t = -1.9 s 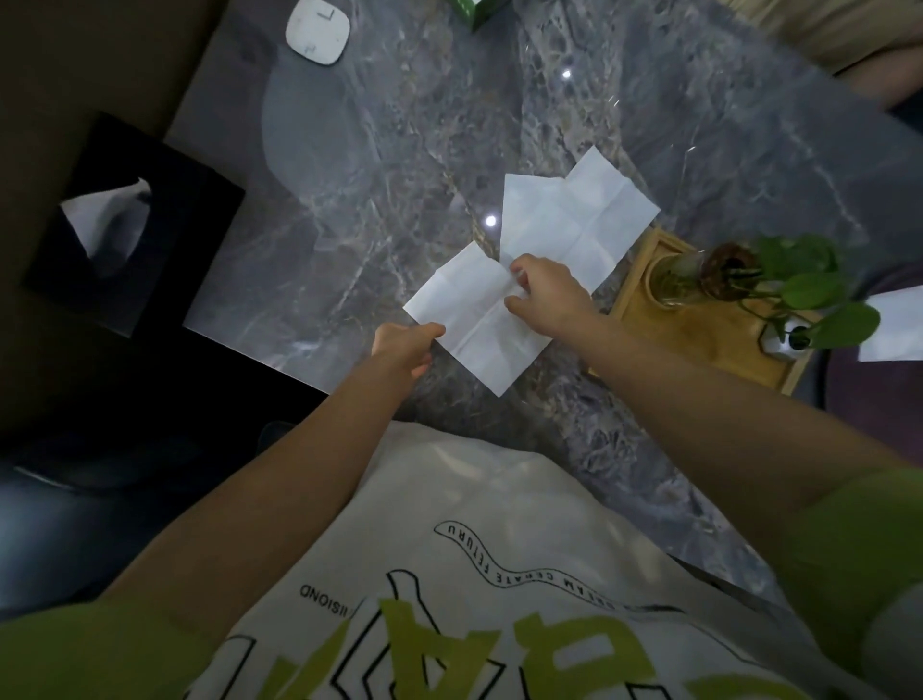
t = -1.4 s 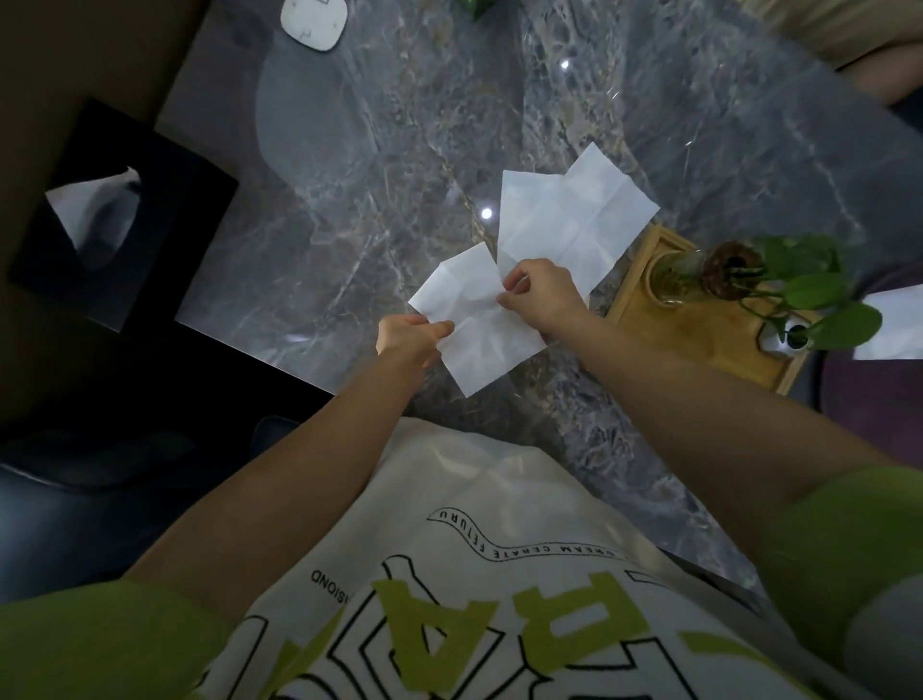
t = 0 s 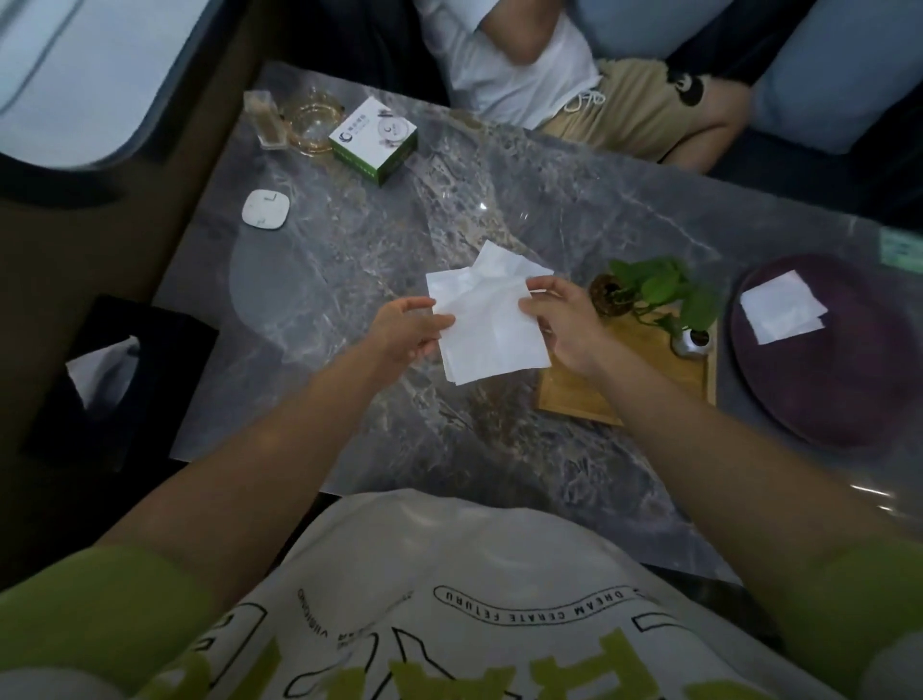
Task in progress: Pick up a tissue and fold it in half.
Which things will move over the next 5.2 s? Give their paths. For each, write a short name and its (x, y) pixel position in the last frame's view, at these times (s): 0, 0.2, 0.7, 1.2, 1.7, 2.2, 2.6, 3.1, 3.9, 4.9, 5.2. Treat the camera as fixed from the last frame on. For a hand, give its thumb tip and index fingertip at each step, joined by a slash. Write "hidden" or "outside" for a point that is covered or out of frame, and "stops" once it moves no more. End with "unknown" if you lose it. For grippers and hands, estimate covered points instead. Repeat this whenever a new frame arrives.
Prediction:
white paper tissue: (490, 329) (502, 324) (513, 328) (527, 335) (548, 329) (556, 325) (561, 312) (576, 292) (572, 313) (574, 328) (575, 332)
left hand: (452, 320)/(437, 307) (465, 313)/(452, 304) (478, 310)/(479, 302) (491, 297)/(497, 288) (499, 307)/(510, 294) (508, 297)/(522, 283) (508, 288)/(523, 276) (510, 284)/(533, 276) (514, 255)/(534, 258) (561, 305)/(558, 294) (560, 308)/(566, 309)
right hand: (520, 303)/(525, 287) (531, 301)/(537, 285) (549, 307)/(547, 289) (573, 317)/(567, 295) (596, 323)/(593, 295) (609, 319)/(608, 291) (617, 308)/(617, 283) (627, 304)/(616, 280) (632, 298)/(633, 304) (594, 300)/(599, 298) (594, 297)/(595, 296)

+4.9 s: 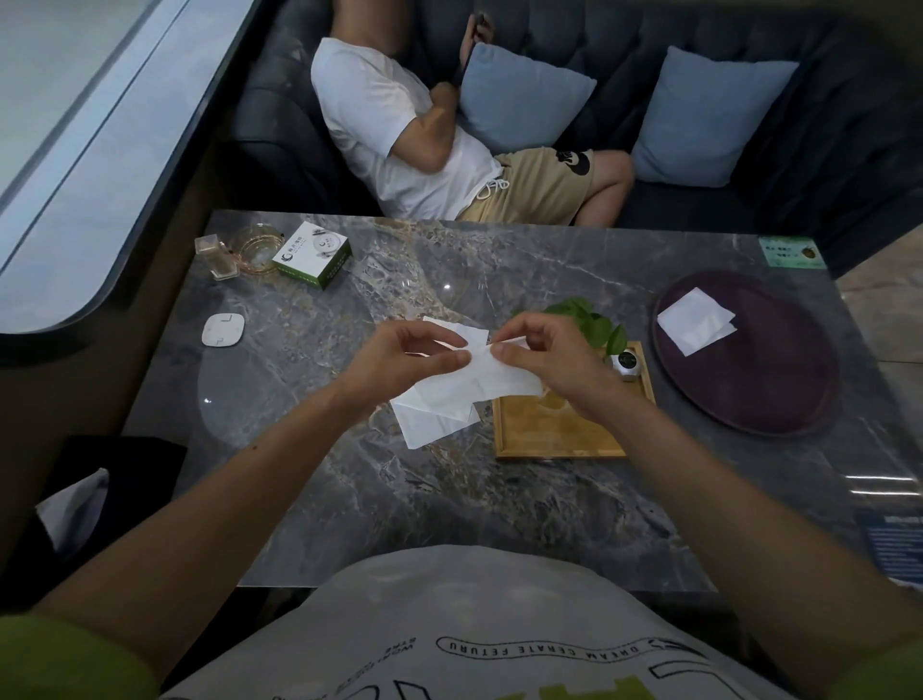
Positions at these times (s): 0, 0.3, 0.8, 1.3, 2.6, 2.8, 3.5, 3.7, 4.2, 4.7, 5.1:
white paper tissue: (480, 374) (482, 376) (483, 381) (491, 369) (476, 375) (483, 375) (482, 355) (481, 352) (483, 351) (487, 370) (487, 367)
left hand: (464, 357)/(464, 348) (466, 359)/(471, 359) (468, 362)/(467, 368) (453, 366)/(456, 369) (449, 357)/(447, 357) (454, 371)/(456, 369) (449, 355)/(453, 352) (447, 356)/(450, 351) (445, 362)/(451, 347) (439, 354)/(451, 344) (439, 353)/(453, 348)
right hand: (491, 347)/(491, 345) (489, 344)/(488, 344) (488, 343)/(486, 347) (508, 325)/(505, 329) (499, 369)/(491, 352) (502, 353)/(494, 336) (510, 359)/(511, 345) (514, 355)/(516, 342) (516, 352)/(517, 341) (520, 349)/(512, 345) (514, 328)/(502, 324)

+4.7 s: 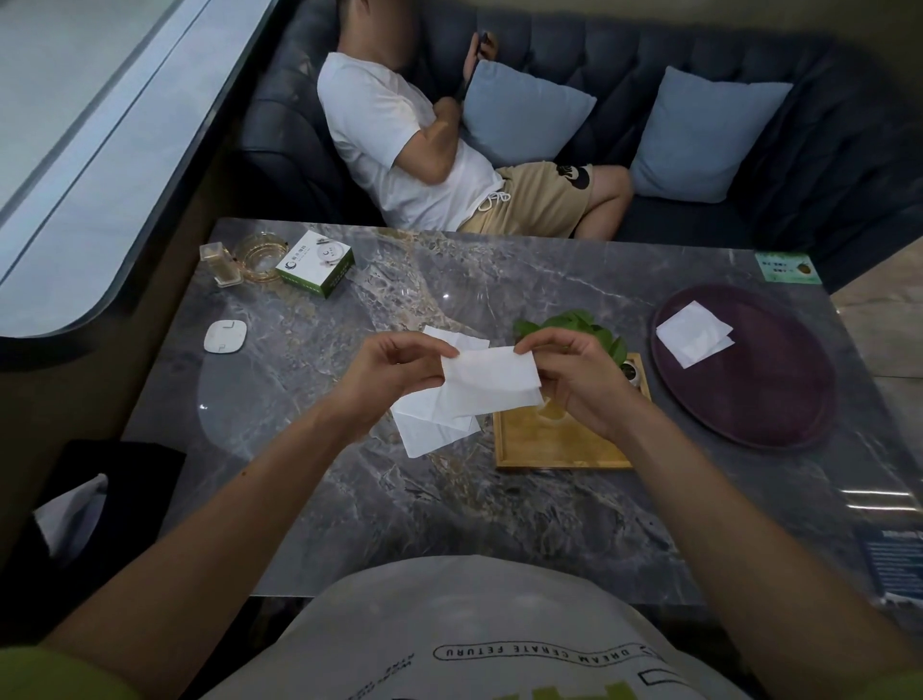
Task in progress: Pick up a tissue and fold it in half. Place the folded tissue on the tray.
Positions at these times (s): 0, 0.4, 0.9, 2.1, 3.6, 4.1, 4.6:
white paper tissue: (490, 380) (490, 377) (479, 391) (481, 368) (524, 407) (530, 426) (530, 433)
left hand: (443, 363)/(456, 353) (443, 362)/(458, 357) (468, 365)/(468, 364) (449, 360)/(449, 354) (497, 417)/(490, 414) (509, 436)/(500, 437) (508, 440)/(502, 434)
right hand: (523, 359)/(516, 355) (518, 338)/(506, 334) (485, 363)/(482, 357) (497, 358)/(497, 345) (547, 414)/(551, 401) (553, 431)/(558, 421) (549, 443)/(557, 431)

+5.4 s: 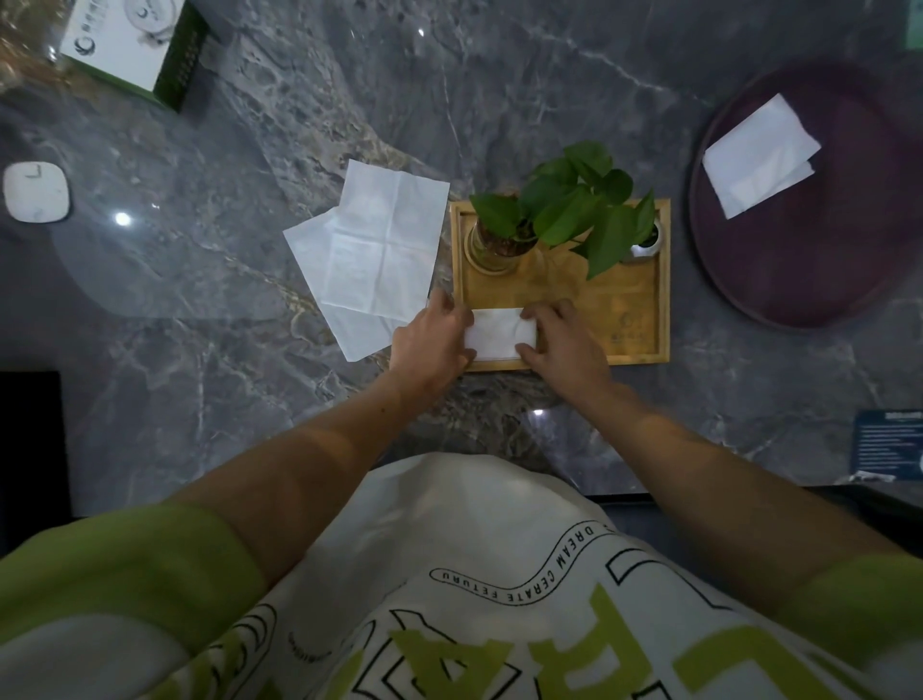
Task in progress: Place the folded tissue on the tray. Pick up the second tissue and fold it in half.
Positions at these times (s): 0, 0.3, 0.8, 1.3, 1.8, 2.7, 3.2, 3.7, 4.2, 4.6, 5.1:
white paper tissue: (385, 242) (385, 242) (385, 242) (385, 242) (394, 242) (389, 249) (373, 254) (353, 280) (370, 331) (423, 353) (463, 345)
left hand: (473, 352)/(464, 322) (475, 351)/(466, 321) (428, 327)/(416, 320) (314, 296)/(301, 287) (324, 256)/(303, 240) (351, 237)/(339, 243) (335, 251)/(335, 242) (308, 299)/(313, 272) (326, 358)/(331, 327) (378, 382)/(384, 346) (407, 372)/(412, 354)
right hand: (521, 350)/(527, 319) (521, 350)/(527, 319) (491, 331)/(501, 304) (410, 295)/(437, 276) (414, 270)/(433, 261) (418, 252)/(437, 233) (408, 256)/(415, 245) (381, 276)/(385, 277) (411, 347)/(415, 353) (469, 358)/(470, 356) (519, 368)/(522, 354)

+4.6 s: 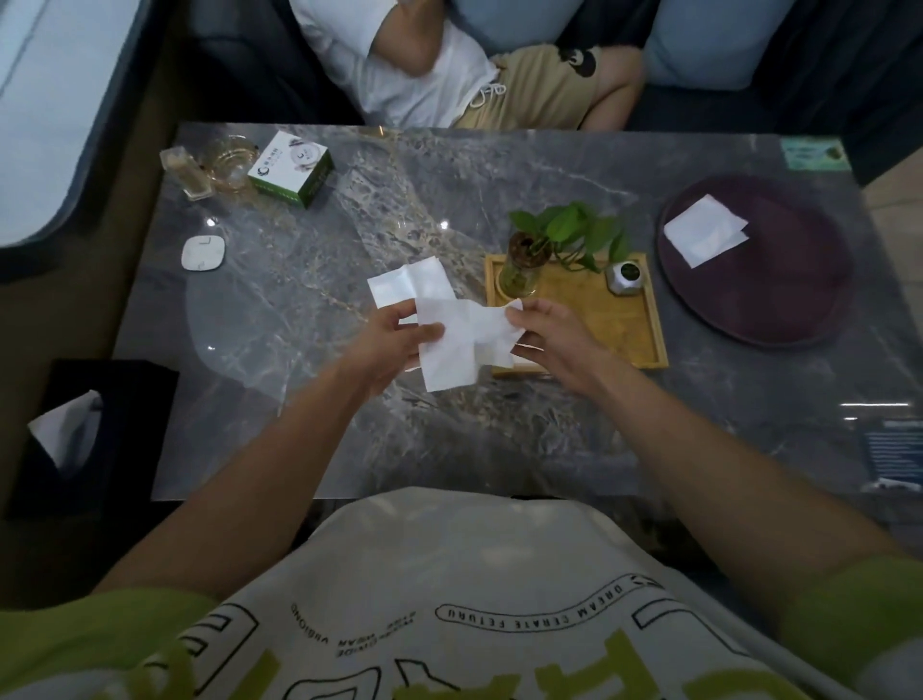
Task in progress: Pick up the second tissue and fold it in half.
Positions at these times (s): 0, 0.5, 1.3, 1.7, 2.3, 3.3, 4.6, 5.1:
white paper tissue: (469, 339) (504, 325) (511, 314) (509, 302) (499, 301) (486, 302) (477, 307) (476, 301)
left hand: (441, 331)/(444, 312) (464, 316)/(467, 303) (460, 310)/(464, 297) (452, 301)/(458, 290) (432, 292)/(453, 292) (461, 283)/(463, 267) (452, 285)/(453, 283) (436, 282)/(440, 277)
right hand: (507, 313)/(508, 313) (544, 310)/(545, 302) (555, 311)/(556, 294) (554, 296)/(552, 281) (546, 282)/(545, 284) (511, 256)/(507, 254) (502, 270)/(501, 273) (516, 264)/(514, 263)

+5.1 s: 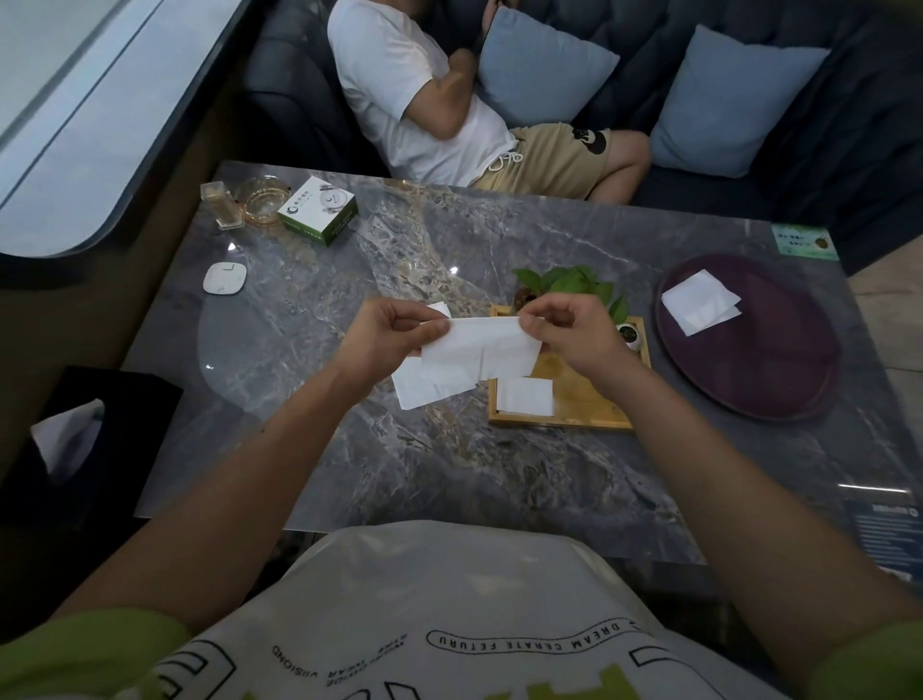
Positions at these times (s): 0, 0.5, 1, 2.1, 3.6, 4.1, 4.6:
white paper tissue: (480, 349) (489, 350) (487, 356) (481, 334) (481, 329) (483, 329) (484, 336)
left hand: (445, 328)/(449, 324) (445, 340)/(451, 329) (466, 350)/(469, 342) (446, 322)/(444, 319) (440, 286)/(452, 289) (464, 312)/(468, 305) (471, 310)/(476, 311)
right hand: (521, 319)/(519, 318) (534, 311)/(525, 305) (504, 305)/(497, 300) (507, 328)/(506, 317) (518, 315)/(507, 313) (512, 285)/(500, 291) (495, 303)/(493, 307)

